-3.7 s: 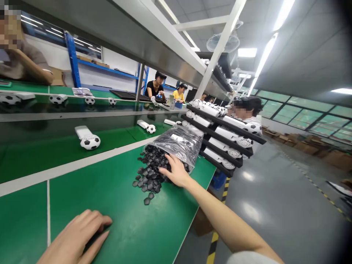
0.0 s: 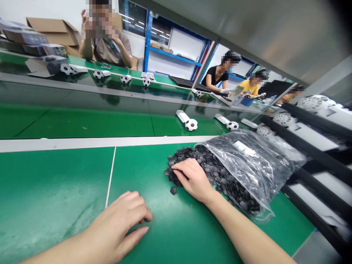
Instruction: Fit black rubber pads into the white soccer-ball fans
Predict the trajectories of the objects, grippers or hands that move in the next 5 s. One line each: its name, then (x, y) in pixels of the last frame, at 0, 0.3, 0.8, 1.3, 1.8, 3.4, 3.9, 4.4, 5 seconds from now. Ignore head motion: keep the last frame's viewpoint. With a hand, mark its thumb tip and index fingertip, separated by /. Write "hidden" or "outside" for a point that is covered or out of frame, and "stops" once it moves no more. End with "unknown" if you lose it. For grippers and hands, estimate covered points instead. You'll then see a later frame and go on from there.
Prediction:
white soccer-ball fan: hidden hidden hidden hidden hidden outside outside (32, 150) (145, 196)
black rubber pad: hidden hidden (144, 195) (144, 205) (142, 208) hidden (152, 190) (148, 187) (153, 196)
left hand: (142, 225)/(149, 226) (143, 223)/(150, 224) (142, 203)/(146, 191) (137, 203)/(141, 207) (135, 203)/(140, 209) (137, 201)/(134, 176) outside (36, 178)/(60, 149) (150, 202)/(144, 169)
right hand: (176, 172)/(172, 170) (177, 173)/(172, 172) (145, 198)/(145, 195) (150, 207)/(147, 210) (148, 211)/(145, 214) unknown

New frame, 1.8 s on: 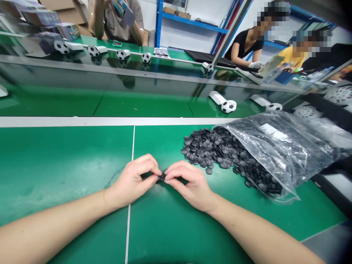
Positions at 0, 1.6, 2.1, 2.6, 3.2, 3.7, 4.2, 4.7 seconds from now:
white soccer-ball fan: hidden outside outside (70, 123) (168, 165) (165, 164) stops
black rubber pad: (162, 177) hidden (170, 164) (167, 162) (172, 168) (161, 171) (162, 169) (153, 169)
left hand: (156, 173)/(161, 178) (158, 171)/(154, 151) (4, 93)/outside (76, 148)/(89, 126) (169, 174)/(162, 146) (167, 174)/(165, 146) (164, 171)/(165, 146) (146, 162)/(167, 148)

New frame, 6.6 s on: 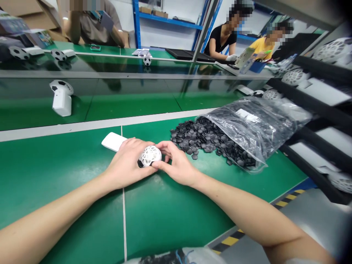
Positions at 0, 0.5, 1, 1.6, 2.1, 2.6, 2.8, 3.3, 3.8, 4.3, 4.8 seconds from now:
black rubber pad: (153, 164) (145, 167) (139, 166) (141, 166) (141, 165) (141, 164) (141, 165) hidden hidden hidden hidden
black rubber pad: hidden hidden hidden (164, 151) (154, 165) (153, 164) (154, 164) (144, 162) (136, 164) (132, 166) hidden
left hand: (158, 166)/(156, 149) (156, 169)/(156, 148) (145, 170)/(159, 152) (146, 171)/(158, 151) (156, 171)/(158, 153) (154, 168)/(158, 155) (156, 169)/(158, 154) (149, 167)/(153, 148) (144, 168)/(153, 151) (142, 170)/(151, 153) (149, 163)/(150, 152)
right hand: (152, 164)/(154, 148) (173, 144)/(174, 142) (167, 149)/(165, 148) (164, 154)/(161, 154) (156, 164)/(156, 164) (153, 165)/(159, 160) (156, 159)/(163, 155) (177, 150)/(177, 149) (180, 152)/(179, 150) (178, 145)/(174, 140) (167, 157)/(161, 152)

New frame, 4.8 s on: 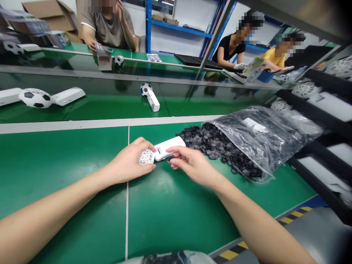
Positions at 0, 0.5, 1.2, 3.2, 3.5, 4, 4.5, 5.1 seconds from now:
white soccer-ball fan: (155, 154) (158, 156) (156, 155) (158, 98) stops
white soccer-ball fan: (8, 97) (8, 97) (8, 97) hidden (157, 159) (166, 156) (158, 156) (157, 157)
black rubber pad: (169, 158) (159, 167) (155, 167) hidden hidden hidden hidden hidden
black rubber pad: hidden hidden hidden hidden hidden (174, 151) (169, 160) (172, 154)
right hand: (172, 160)/(167, 155) (163, 168)/(159, 169) (156, 166)/(162, 167) (184, 155)/(183, 154) (180, 156)/(183, 157) (178, 153)/(173, 151) (171, 162)/(168, 160) (175, 156)/(171, 155)

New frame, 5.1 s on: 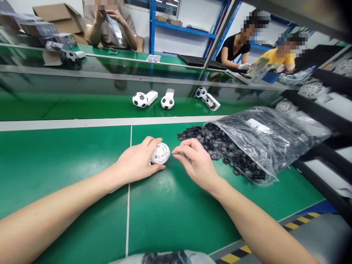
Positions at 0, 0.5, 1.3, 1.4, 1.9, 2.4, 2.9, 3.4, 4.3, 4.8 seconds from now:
black rubber pad: (174, 153) (162, 162) (154, 160) (151, 160) (151, 157) (150, 163) (152, 162) hidden hidden hidden
black rubber pad: hidden hidden hidden hidden hidden (165, 162) (164, 164) (157, 168) (149, 163) (149, 163)
left hand: (165, 166)/(163, 140) (165, 166)/(165, 143) (149, 159)/(162, 141) (144, 156)/(163, 141) (142, 153)/(162, 141) (164, 174)/(164, 143) (167, 167)/(166, 148) (162, 174)/(169, 153) (161, 167)/(169, 152) (162, 171)/(169, 151)
right hand: (177, 155)/(173, 154) (166, 164)/(166, 164) (183, 147)/(184, 148) (183, 153)/(183, 154) (182, 161)/(179, 162) (169, 162)/(166, 162) (165, 165)/(167, 151) (186, 146)/(186, 146) (173, 156)/(169, 153) (164, 165)/(162, 166)

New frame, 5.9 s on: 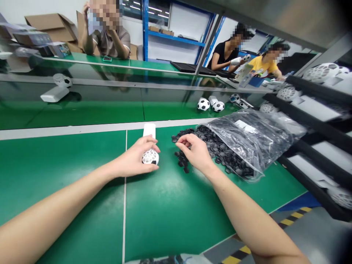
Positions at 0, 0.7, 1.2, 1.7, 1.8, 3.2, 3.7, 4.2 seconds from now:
white soccer-ball fan: (150, 155) (153, 154) (154, 155) (154, 154) (154, 154) (155, 152) (155, 152) (137, 108)
left hand: (157, 167)/(158, 153) (150, 170)/(156, 154) (147, 169)/(156, 155) (156, 166)/(155, 156) (154, 165)/(155, 156) (152, 164)/(154, 154) (151, 165)/(155, 155) (142, 118)/(134, 104)
right hand: (176, 145)/(177, 147) (172, 154)/(167, 151) (163, 160)/(158, 159) (156, 162)/(154, 163) (154, 163)/(155, 164) (156, 179)/(154, 163) (154, 180)/(152, 159) (160, 174)/(151, 160)

